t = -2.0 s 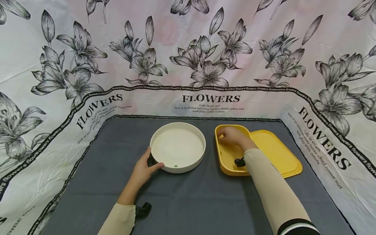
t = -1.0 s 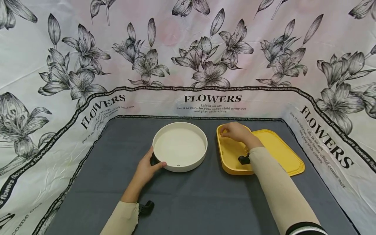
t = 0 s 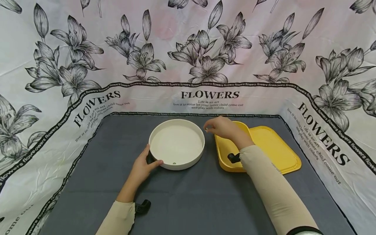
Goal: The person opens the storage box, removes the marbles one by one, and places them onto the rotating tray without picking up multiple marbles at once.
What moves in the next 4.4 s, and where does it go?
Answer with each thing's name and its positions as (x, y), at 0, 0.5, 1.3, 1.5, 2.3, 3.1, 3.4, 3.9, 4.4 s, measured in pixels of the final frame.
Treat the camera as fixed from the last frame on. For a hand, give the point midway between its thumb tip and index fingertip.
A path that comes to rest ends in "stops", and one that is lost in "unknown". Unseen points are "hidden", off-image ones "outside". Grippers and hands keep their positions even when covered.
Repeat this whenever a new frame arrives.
gray-brown glass marble: (206, 130) (195, 134) (177, 137) (176, 138) (172, 152) stops
right hand: (208, 130) (197, 134) (183, 133) (181, 134) (183, 131) (210, 131) (217, 135) (220, 139) (222, 145)

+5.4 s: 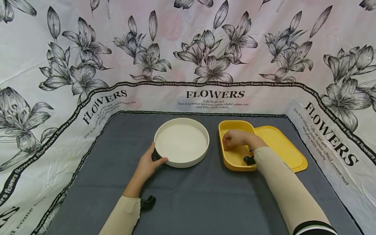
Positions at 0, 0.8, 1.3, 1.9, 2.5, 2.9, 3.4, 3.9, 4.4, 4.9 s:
yellow-green glass marble: hidden (225, 130) (217, 126) (199, 124) (188, 125) (182, 127) (176, 128) (176, 128) (176, 142) (176, 142)
right hand: (228, 147) (227, 132) (220, 128) (205, 128) (196, 127) (191, 126) (186, 128) (184, 129) (190, 125) (212, 123)

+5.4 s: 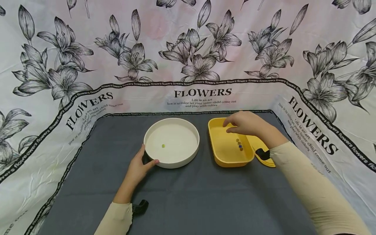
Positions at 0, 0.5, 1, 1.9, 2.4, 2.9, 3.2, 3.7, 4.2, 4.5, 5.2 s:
red glass marble: (241, 149) (241, 149) (241, 149) (238, 144) (235, 141) (226, 138) (220, 137) (209, 135) (198, 136) (190, 134) (177, 137)
right hand: (227, 130) (237, 142) (242, 148) (241, 148) (236, 142) (228, 139) (222, 138) (213, 136) (202, 135) (194, 135) (182, 137)

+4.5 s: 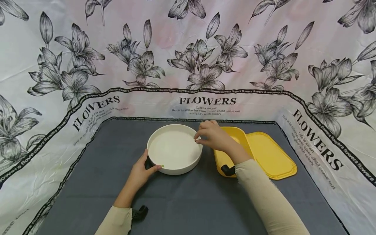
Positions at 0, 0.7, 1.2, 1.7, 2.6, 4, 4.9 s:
red glass marble: (196, 140) (183, 143) (174, 142) (171, 144) (170, 164) stops
blue glass marble: (242, 152) (242, 152) (242, 152) (242, 152) (242, 152) (242, 152) (237, 146)
right hand: (198, 142) (186, 143) (179, 143) (177, 144) (198, 135) (244, 152) (243, 149)

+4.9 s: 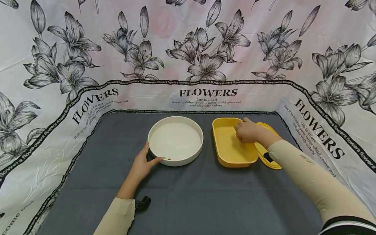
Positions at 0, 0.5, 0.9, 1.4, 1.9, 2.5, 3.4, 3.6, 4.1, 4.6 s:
blue glass marble: (238, 139) (235, 136) (228, 133) (217, 132) (210, 133) (199, 133) (184, 131) (182, 131) (174, 130) (169, 132)
right hand: (243, 142) (237, 138) (230, 135) (219, 133) (212, 131) (202, 132) (191, 128) (189, 127) (182, 127) (177, 129)

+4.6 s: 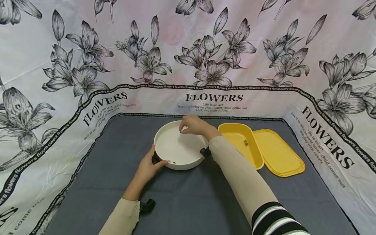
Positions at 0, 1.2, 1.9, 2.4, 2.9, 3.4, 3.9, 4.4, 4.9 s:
blue glass marble: (180, 132) (177, 139) (182, 149) stops
right hand: (184, 132) (182, 137) (187, 129) (206, 125) (224, 125) (241, 131) (250, 141) (249, 144) (248, 145)

